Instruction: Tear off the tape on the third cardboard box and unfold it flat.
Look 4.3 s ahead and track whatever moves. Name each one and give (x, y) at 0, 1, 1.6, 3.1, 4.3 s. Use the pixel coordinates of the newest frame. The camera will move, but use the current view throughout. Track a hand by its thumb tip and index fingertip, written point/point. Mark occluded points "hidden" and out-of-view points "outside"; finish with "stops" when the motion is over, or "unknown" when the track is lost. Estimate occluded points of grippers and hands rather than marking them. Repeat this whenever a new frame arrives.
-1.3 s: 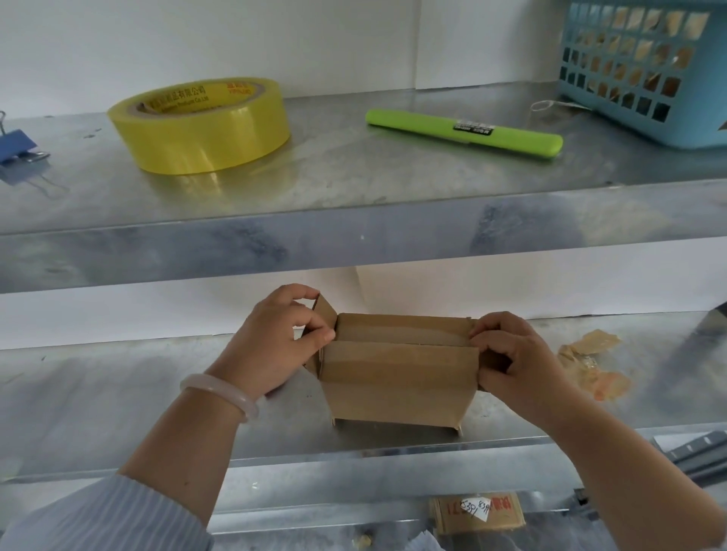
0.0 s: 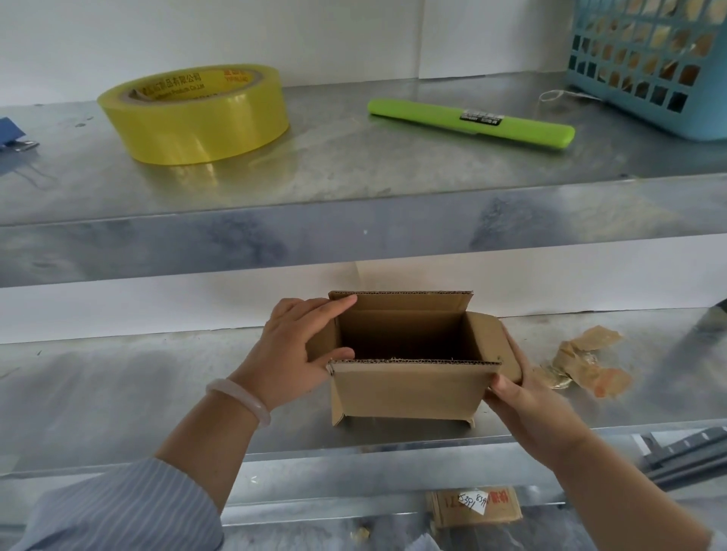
brown cardboard box with pink label: (407, 358) (421, 388) (408, 411) (404, 388) (403, 387)
left hand: (350, 351)/(351, 294) (362, 378)/(332, 331) (386, 413)/(377, 391) (396, 439)/(376, 354) (374, 413)/(348, 354)
right hand: (492, 391)/(471, 325) (471, 360)/(481, 360) (428, 396)/(431, 359) (431, 417)/(451, 358) (437, 395)/(453, 350)

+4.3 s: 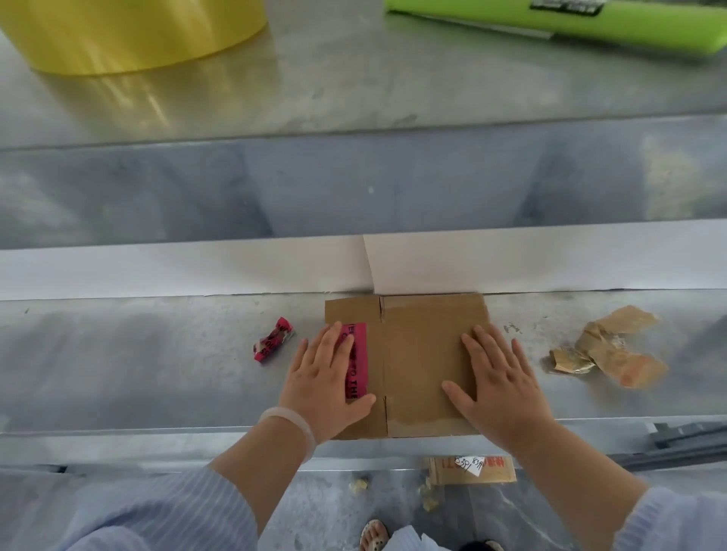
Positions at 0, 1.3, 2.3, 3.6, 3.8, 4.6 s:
brown cardboard box with pink label: (409, 366) (418, 370) (194, 445) outside outside outside
left hand: (376, 393)/(350, 327) (378, 403)/(363, 353) (124, 507)/(88, 460) outside outside outside
right hand: (446, 377)/(466, 327) (464, 385)/(497, 340) (270, 454)/(294, 374) outside outside outside

